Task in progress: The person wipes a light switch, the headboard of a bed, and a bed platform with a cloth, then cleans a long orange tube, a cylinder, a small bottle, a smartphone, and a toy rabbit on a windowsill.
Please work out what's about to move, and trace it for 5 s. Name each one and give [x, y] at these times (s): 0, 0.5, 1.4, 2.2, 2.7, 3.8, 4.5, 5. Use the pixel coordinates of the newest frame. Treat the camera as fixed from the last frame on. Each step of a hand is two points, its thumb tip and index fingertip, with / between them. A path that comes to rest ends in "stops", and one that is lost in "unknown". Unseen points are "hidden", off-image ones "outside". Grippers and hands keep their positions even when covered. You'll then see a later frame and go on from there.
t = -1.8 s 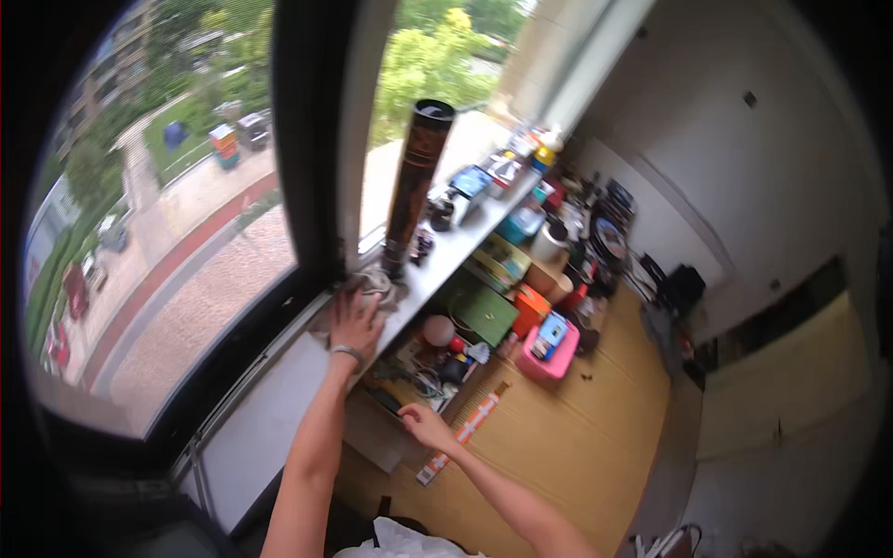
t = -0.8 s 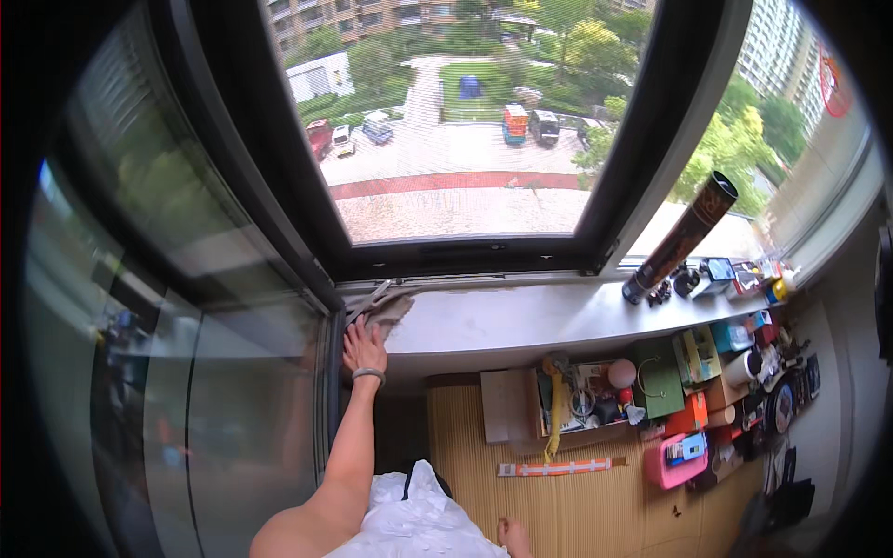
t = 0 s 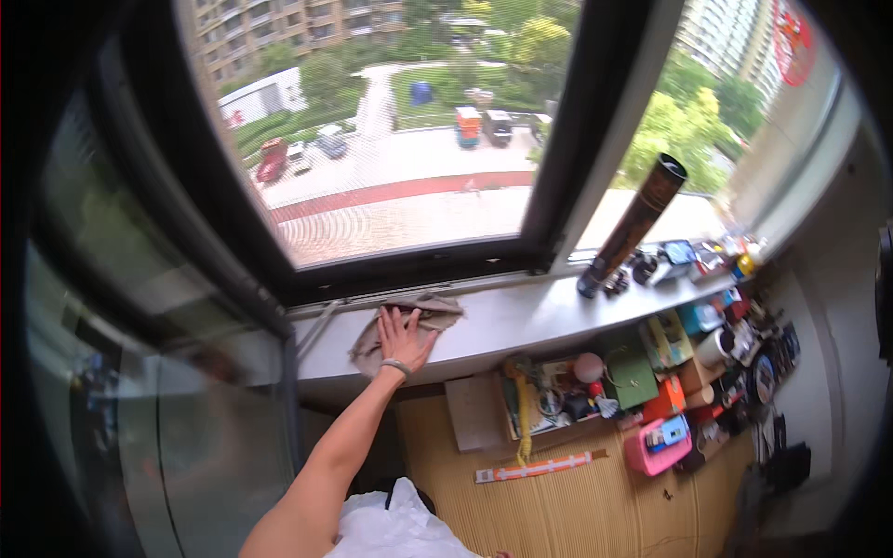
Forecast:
gray-brown cloth: [406, 326] [517, 311] [426, 329] [381, 343] [444, 329] [447, 344] [576, 533] [566, 507]
long black and orange tube: [631, 227] [631, 227] [631, 227] [631, 227] [631, 227] [600, 452] [532, 538] [541, 538]
left hand: [436, 336]/[418, 310] [551, 324]/[543, 297] [434, 348]/[434, 327] [398, 366]/[382, 342] [463, 359]/[464, 331] [464, 365]/[471, 357] [533, 551]/[565, 528] [530, 541]/[574, 513]
right hand: [490, 550]/[492, 549] [489, 541]/[490, 541] [501, 530]/[501, 531] [509, 521]/[506, 521] [627, 291]/[650, 281] [569, 454]/[616, 446] [494, 535]/[538, 525] [512, 549]/[550, 534]

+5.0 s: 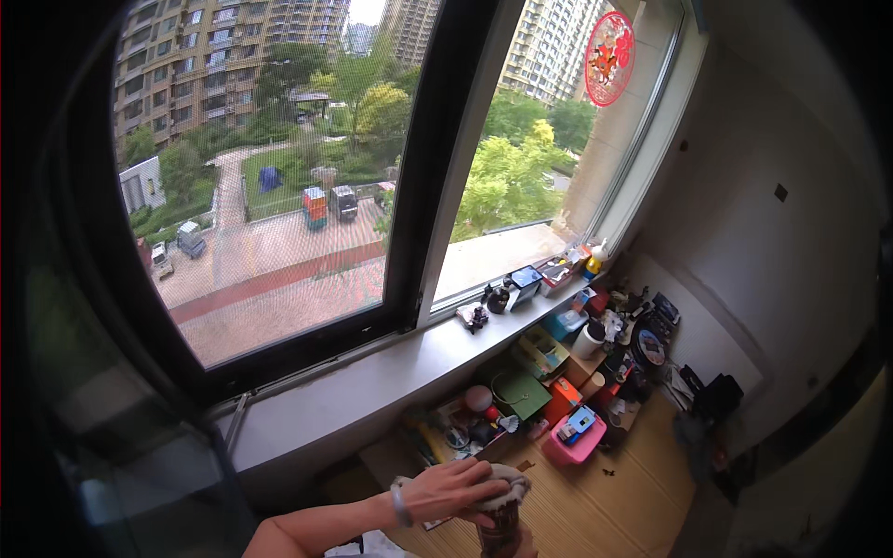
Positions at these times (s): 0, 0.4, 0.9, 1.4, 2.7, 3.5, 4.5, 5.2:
gray-brown cloth: [500, 488] [481, 479] [469, 505] [502, 475] [491, 456] [563, 489] [508, 506] [560, 475]
long black and orange tube: [500, 527] [506, 517] [515, 528] [514, 531] [531, 512] [609, 486] [602, 472] [581, 475]
left hand: [489, 527]/[508, 489] [477, 514]/[480, 477] [487, 517]/[484, 507] [498, 531]/[517, 485] [464, 475]/[479, 462] [529, 519]/[547, 488] [491, 512]/[512, 490] [572, 456]/[573, 448]
right hand: [483, 548]/[506, 524] [495, 544]/[529, 515] [497, 547]/[533, 522] [497, 547]/[530, 519] [500, 531]/[533, 501] [608, 504]/[599, 479] [612, 486]/[585, 465] [547, 499]/[561, 482]

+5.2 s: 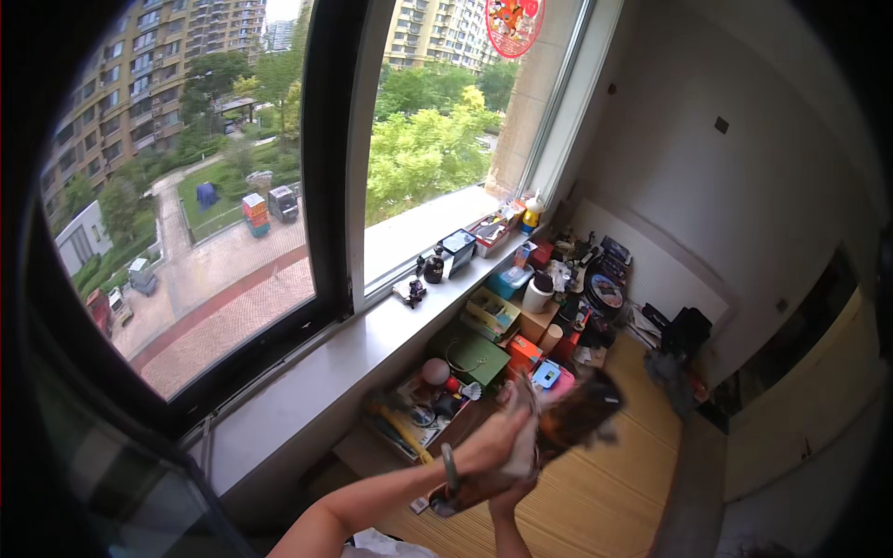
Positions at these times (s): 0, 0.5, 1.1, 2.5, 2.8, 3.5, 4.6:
gray-brown cloth: [519, 439] [475, 469] [466, 465] [364, 385] [366, 388] [364, 386] [347, 391]
long black and orange tube: [544, 435] [568, 435] [566, 436] [380, 256] [373, 251] stops
left hand: [526, 419]/[528, 409] [487, 494]/[476, 448] [472, 484]/[466, 480] [347, 421]/[360, 393] [349, 423]/[361, 395] [344, 419]/[359, 390] [330, 426]/[343, 397]
right hand: [515, 465]/[528, 445] [579, 464]/[563, 431] [574, 466]/[562, 431] [389, 294]/[408, 278] [381, 296]/[396, 280] [373, 297]/[399, 274] [410, 303]/[413, 286]

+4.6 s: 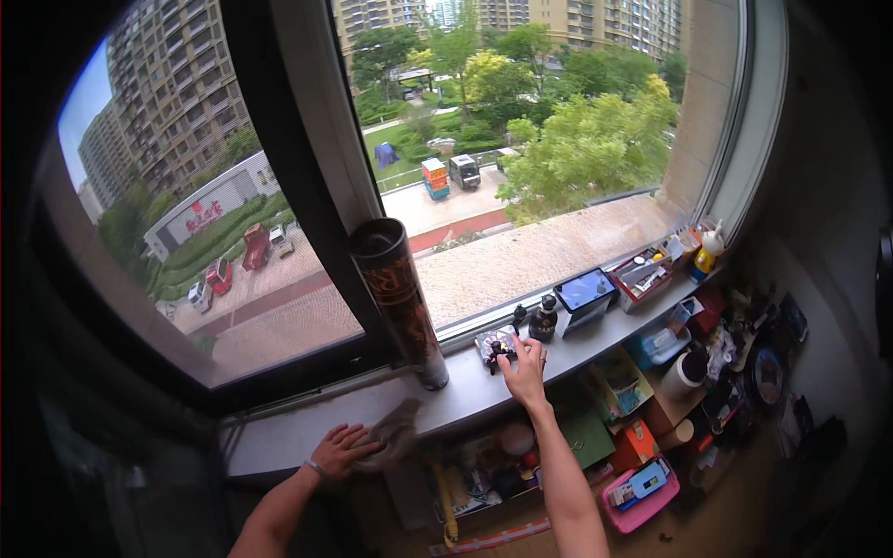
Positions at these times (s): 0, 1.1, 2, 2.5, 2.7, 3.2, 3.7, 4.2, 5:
gray-brown cloth: [389, 437] [388, 501] [367, 506] [378, 512] [389, 511] [448, 417] [463, 353] [449, 407] [393, 401]
purple and black figurine: [501, 357] [462, 480] [388, 542] [386, 550] [403, 544] [530, 529] [560, 546] [549, 536] [471, 349]
left hand: [355, 463]/[377, 444] [354, 494]/[368, 484] [370, 530]/[362, 514] [373, 532]/[368, 512] [384, 530]/[382, 513] [451, 441]/[453, 419] [490, 373]/[475, 348] [467, 432]/[464, 405] [428, 440]/[410, 403]
right hand: [500, 359]/[514, 336] [473, 479]/[469, 478] [391, 541]/[394, 526] [388, 549]/[395, 535] [405, 544]/[411, 532] [532, 528]/[535, 519] [566, 543]/[568, 536] [555, 531]/[557, 524] [475, 351]/[482, 335]

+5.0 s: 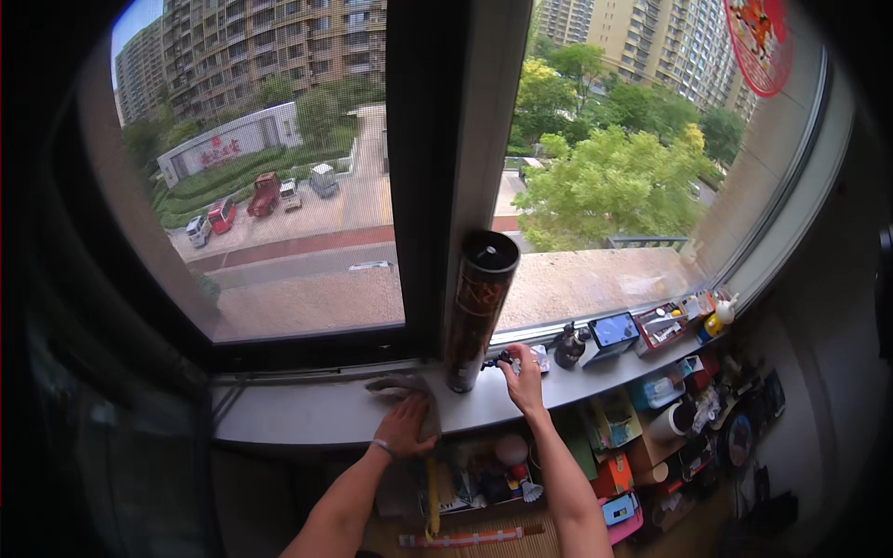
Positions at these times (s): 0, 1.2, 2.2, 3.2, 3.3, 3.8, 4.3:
gray-brown cloth: [407, 395] [407, 396] [406, 395] [407, 394] [408, 393] [415, 402] [465, 500]
small colorful tin: [536, 359] [536, 359] [523, 363] [515, 363] stops
slim black figurine: [562, 336] [562, 336] [562, 336] [555, 340] [556, 339] [501, 439] hidden
left hand: [435, 438]/[424, 400] [434, 440]/[422, 401] [433, 441]/[421, 402] [434, 440]/[421, 402] [434, 440]/[421, 402] [430, 440]/[437, 423] [464, 529]/[450, 493]
right hand: [501, 363]/[510, 350] [488, 363]/[492, 343] [534, 369]/[544, 361] [538, 349]/[546, 344] [538, 355]/[543, 351] [490, 462]/[495, 444] [452, 547]/[452, 532]

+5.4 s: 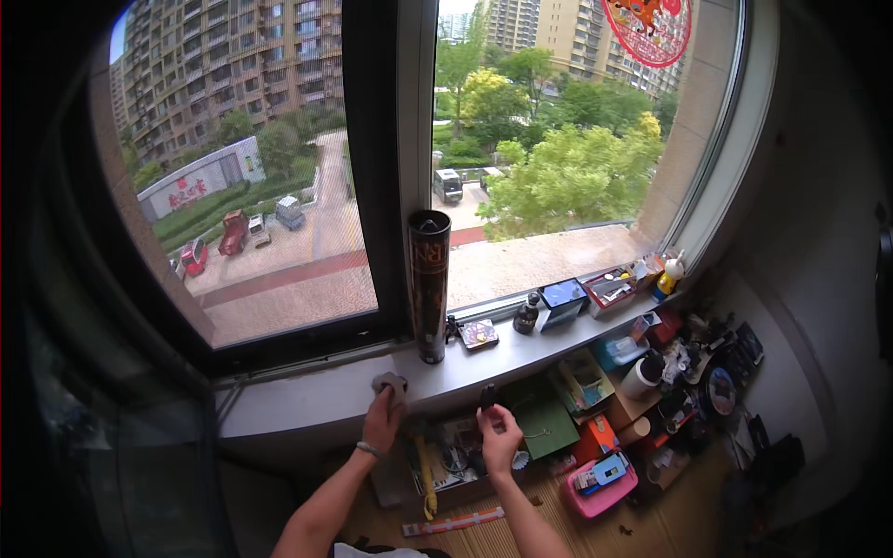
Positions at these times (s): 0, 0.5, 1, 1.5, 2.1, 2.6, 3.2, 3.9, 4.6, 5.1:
gray-brown cloth: [389, 388] [388, 383] [387, 382] [386, 382] [385, 381] [386, 381] [386, 378] [486, 446] [468, 478] [471, 489]
slim black figurine: [487, 399] [459, 335] [453, 331] [457, 327] stops
small dark bottle: [526, 314] [526, 314] [526, 314] [526, 314] [526, 314] [524, 323] [499, 405] [479, 490] [486, 466] [493, 474]
left hand: [398, 407]/[386, 387] [408, 411]/[402, 387] [407, 410]/[401, 389] [407, 410]/[400, 389] [406, 410]/[400, 388] [406, 411]/[401, 389] [398, 400]/[398, 388] [450, 432]/[488, 443] [487, 486]/[478, 447] [480, 475]/[471, 441]
right hand: [482, 412]/[490, 409] [460, 353]/[465, 352] [457, 346]/[460, 342] [456, 348]/[460, 344] [494, 340]/[509, 337] [514, 328]/[536, 331] [509, 421]/[502, 407] [487, 509]/[485, 485] [480, 502]/[507, 464] [515, 474]/[512, 450]

